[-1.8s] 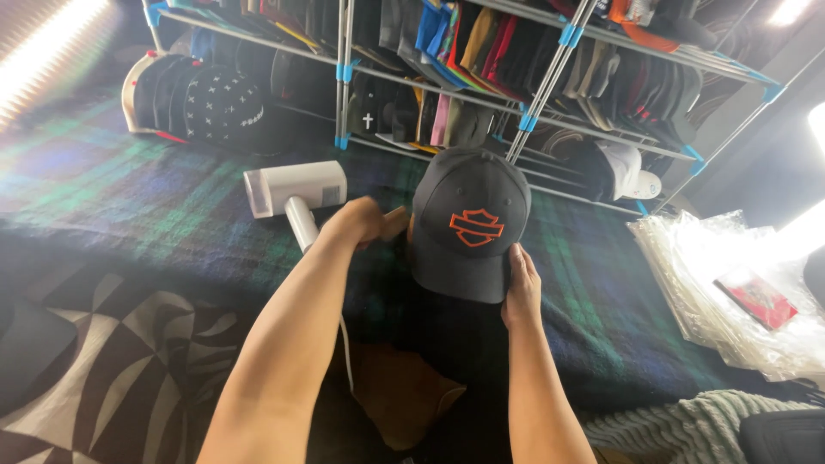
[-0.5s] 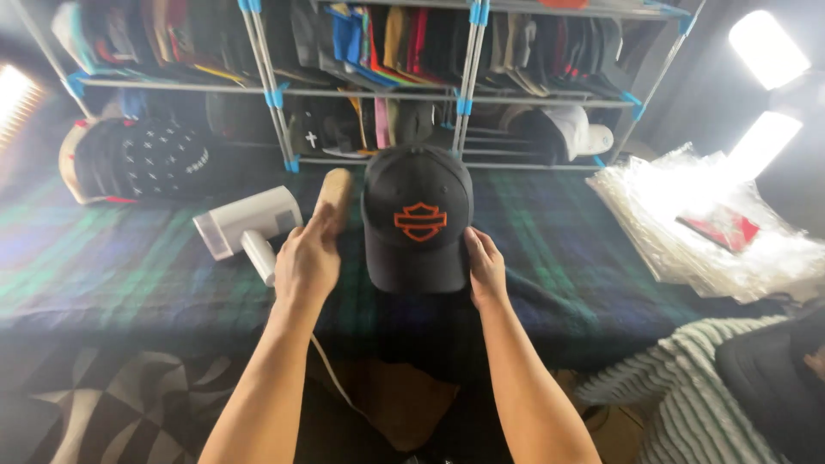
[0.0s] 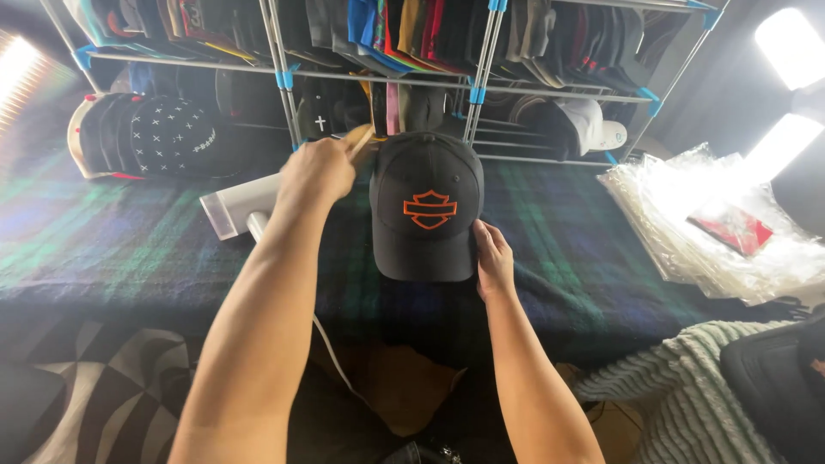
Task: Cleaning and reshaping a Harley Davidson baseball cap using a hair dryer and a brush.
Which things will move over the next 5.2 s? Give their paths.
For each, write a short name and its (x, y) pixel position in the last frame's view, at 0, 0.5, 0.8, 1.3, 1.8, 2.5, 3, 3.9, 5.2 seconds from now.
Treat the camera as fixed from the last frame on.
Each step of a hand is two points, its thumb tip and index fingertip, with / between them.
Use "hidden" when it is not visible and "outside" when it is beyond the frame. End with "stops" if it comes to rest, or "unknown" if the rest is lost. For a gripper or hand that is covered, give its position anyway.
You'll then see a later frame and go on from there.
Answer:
wooden brush: (352, 144) (377, 113) (412, 125) (362, 192) (347, 176) (360, 222) (339, 261) (382, 264) (498, 217)
left hand: (352, 153)/(355, 149) (372, 132)/(370, 130) (413, 140)/(407, 139) (363, 231)/(353, 201) (354, 203)/(358, 185) (359, 249)/(351, 221) (363, 269)/(343, 262) (374, 273)/(377, 261) (380, 270)/(380, 250)
right hand: (475, 219)/(473, 220) (476, 220)/(472, 225) (479, 222)/(473, 230) (478, 224)/(474, 232) (480, 226)/(474, 235) (483, 228)/(477, 239) (381, 337)/(376, 290) (408, 280)/(391, 263) (507, 230)/(506, 220)

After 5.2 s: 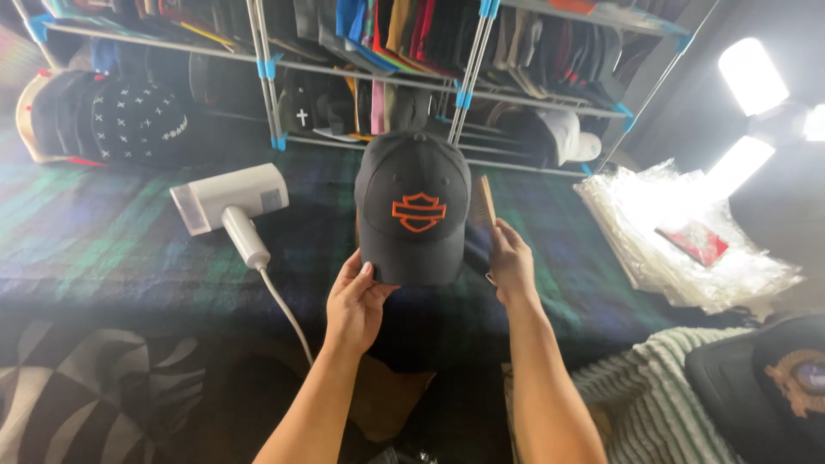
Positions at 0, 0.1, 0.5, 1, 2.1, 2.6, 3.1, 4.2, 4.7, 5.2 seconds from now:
black baseball cap with orange logo: (412, 208) (415, 204) (414, 203) (415, 201) (425, 158) (447, 275) (430, 158) (416, 169) stops
wooden brush: (487, 214) (492, 187) (483, 164) (556, 211) (531, 244) stops
left hand: (370, 262)/(370, 242) (369, 264)/(370, 243) (368, 264)/(368, 243) (371, 260)/(370, 241) (364, 200)/(359, 179) (464, 176)/(461, 158) (377, 133)/(377, 115) (412, 214)/(357, 163) (407, 219)/(356, 167) (406, 219)/(354, 166)
right hand: (496, 227)/(495, 217) (501, 219)/(500, 204) (500, 210)/(494, 192) (559, 233)/(563, 225) (487, 197)/(488, 176) (484, 223)/(482, 167) (481, 126)/(485, 116) (424, 218)/(479, 169) (414, 228)/(478, 178) (426, 220)/(481, 181)

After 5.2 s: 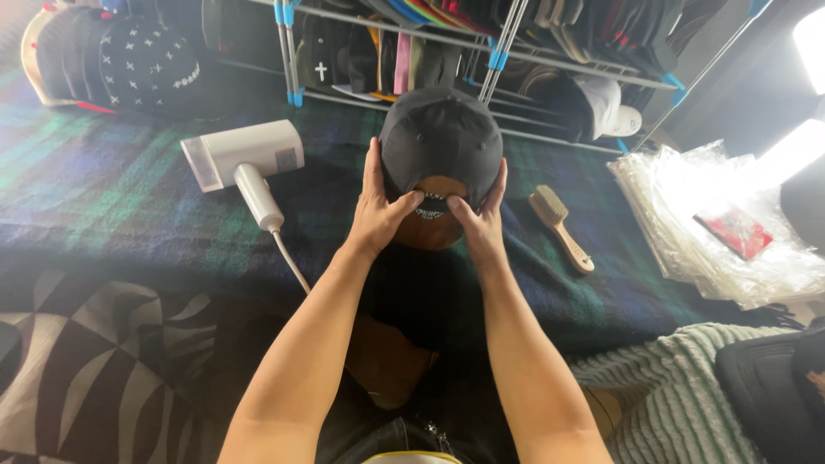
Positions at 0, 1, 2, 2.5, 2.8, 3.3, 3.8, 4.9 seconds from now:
black baseball cap with orange logo: (441, 144) (431, 146) (433, 137) (424, 144) (424, 144) (424, 144) (440, 145) (435, 145)
wooden brush: (561, 228) (553, 222) (396, 167) (370, 218) (363, 224) (365, 199) (383, 159) (337, 177)
left hand: (427, 195)/(374, 134) (423, 212)/(390, 166) (407, 236)/(405, 201) (418, 252)/(422, 228) (419, 271)/(421, 258) (370, 236)/(377, 220) (399, 180)/(370, 148) (359, 164)/(345, 178)
right hand: (447, 197)/(508, 158) (550, 239)/(569, 229) (445, 202)/(437, 170) (428, 221)/(411, 202) (421, 236)/(404, 220) (408, 235)/(408, 215) (452, 195)/(497, 177) (459, 192)/(500, 178)

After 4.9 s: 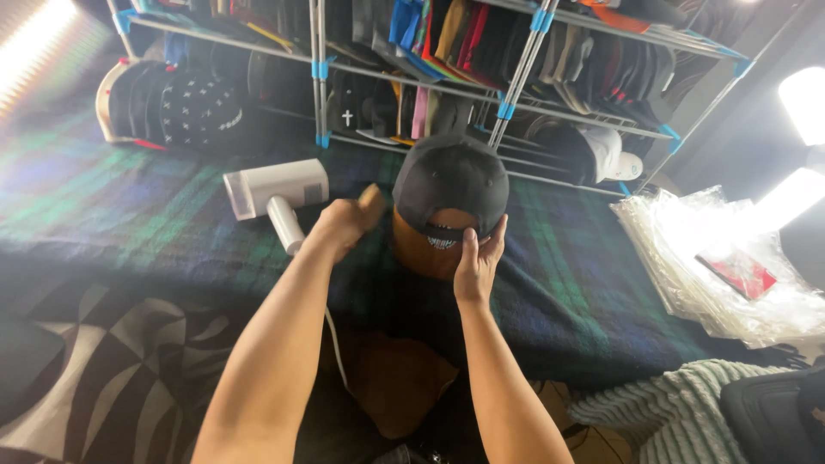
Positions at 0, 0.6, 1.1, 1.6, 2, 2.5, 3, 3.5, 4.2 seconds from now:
wooden brush: (366, 210) (386, 213) (405, 136) (400, 168) (390, 200) (422, 256) (436, 172) (498, 166) (521, 247)
left hand: (382, 200)/(368, 212) (387, 216)/(378, 205) (403, 146)/(399, 158) (397, 181)/(390, 165) (390, 214)/(383, 199) (440, 266)/(408, 239) (425, 226)/(398, 189) stops
right hand: (472, 228)/(510, 216) (471, 230)/(508, 217) (471, 232)/(508, 218) (472, 232)/(509, 219) (471, 232)/(509, 219) (432, 310)/(449, 255) (450, 192)/(449, 167) (503, 206)/(508, 186) (515, 269)/(528, 252)

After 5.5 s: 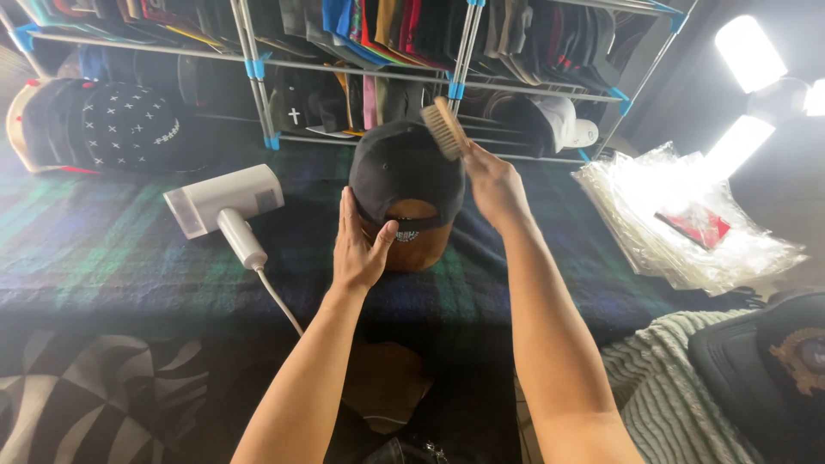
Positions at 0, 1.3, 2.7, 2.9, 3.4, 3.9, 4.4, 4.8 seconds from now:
wooden brush: (452, 135) (483, 148) (437, 148) (462, 135) (474, 214) (487, 217) (432, 130) (504, 163)
right hand: (469, 162)/(468, 146) (497, 165)/(486, 158) (457, 177)/(455, 157) (477, 156)/(471, 147) (483, 226)/(485, 208) (482, 242)/(489, 228) (457, 153)/(454, 139) (507, 188)/(511, 176)

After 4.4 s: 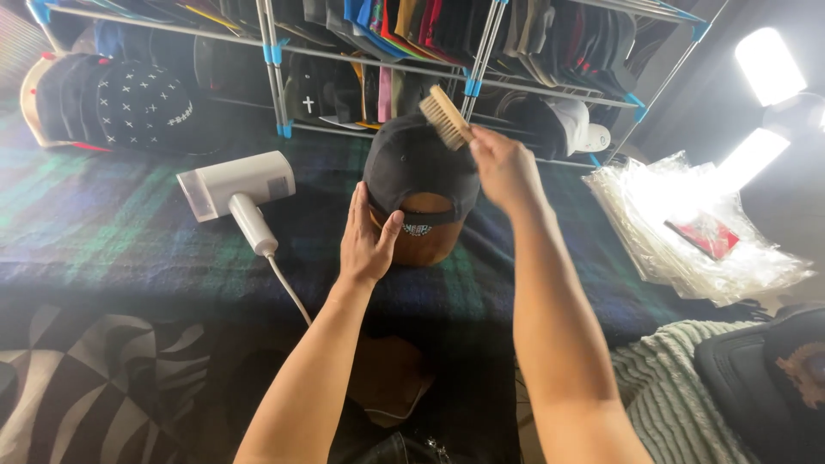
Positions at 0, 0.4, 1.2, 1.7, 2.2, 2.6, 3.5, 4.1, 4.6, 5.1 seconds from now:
wooden brush: (452, 124) (521, 161) (457, 164) (457, 238) (420, 218) (454, 212) (463, 136) (489, 211) (412, 192) (479, 127)
left hand: (403, 215)/(363, 183) (402, 214)/(364, 182) (371, 208)/(367, 185) (377, 203)/(366, 183) (377, 206)/(367, 181) (376, 202)/(367, 180) (381, 203)/(369, 182) (379, 201)/(367, 180) (421, 212)/(382, 176) (466, 146)/(461, 120)
right hand: (475, 148)/(473, 135) (522, 186)/(526, 175) (450, 209)/(457, 182) (478, 257)/(480, 249) (443, 239)/(450, 223) (468, 239)/(473, 226) (482, 164)/(481, 161) (502, 205)/(500, 210) (431, 250)/(435, 226) (426, 224)/(437, 214)

